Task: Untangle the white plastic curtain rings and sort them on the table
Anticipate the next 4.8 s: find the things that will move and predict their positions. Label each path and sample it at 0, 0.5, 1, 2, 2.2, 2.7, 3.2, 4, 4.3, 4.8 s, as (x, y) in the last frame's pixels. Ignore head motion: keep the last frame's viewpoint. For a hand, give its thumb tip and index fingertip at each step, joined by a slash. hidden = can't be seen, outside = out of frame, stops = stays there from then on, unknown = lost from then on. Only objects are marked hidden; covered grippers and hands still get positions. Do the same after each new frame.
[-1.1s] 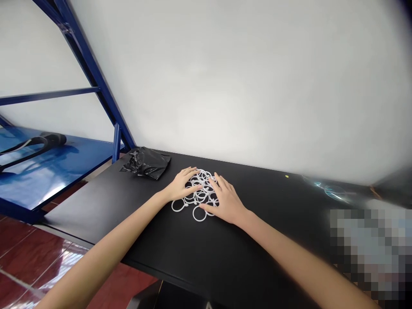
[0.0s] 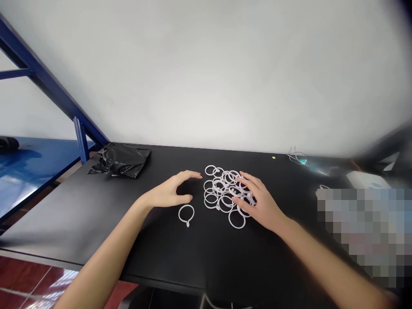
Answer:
pile of white curtain rings: (229, 191) (228, 191) (228, 191) (224, 192) (225, 193) (229, 201) stops
white curtain ring: (186, 214) (198, 206) hidden hidden hidden hidden hidden hidden hidden hidden
bunch of white curtain rings: hidden hidden hidden (202, 196) (200, 193) (193, 198) (193, 194) (194, 198) stops
left hand: (190, 197)/(202, 179) (196, 200)/(199, 203) (211, 194)/(212, 185) (202, 186)/(214, 186) (206, 184)/(204, 187) (210, 186)/(207, 181) (209, 185)/(204, 180) (213, 191)/(210, 185) (209, 185)/(207, 183) (211, 190)/(210, 185)
right hand: (234, 198)/(235, 180) (238, 194)/(237, 183) (240, 191)/(239, 183) (230, 191)/(226, 183) (217, 190)/(211, 185) (213, 185)/(211, 185) (210, 183)/(211, 185) (212, 189)/(213, 190) (217, 189)/(213, 194) (214, 186)/(213, 185)

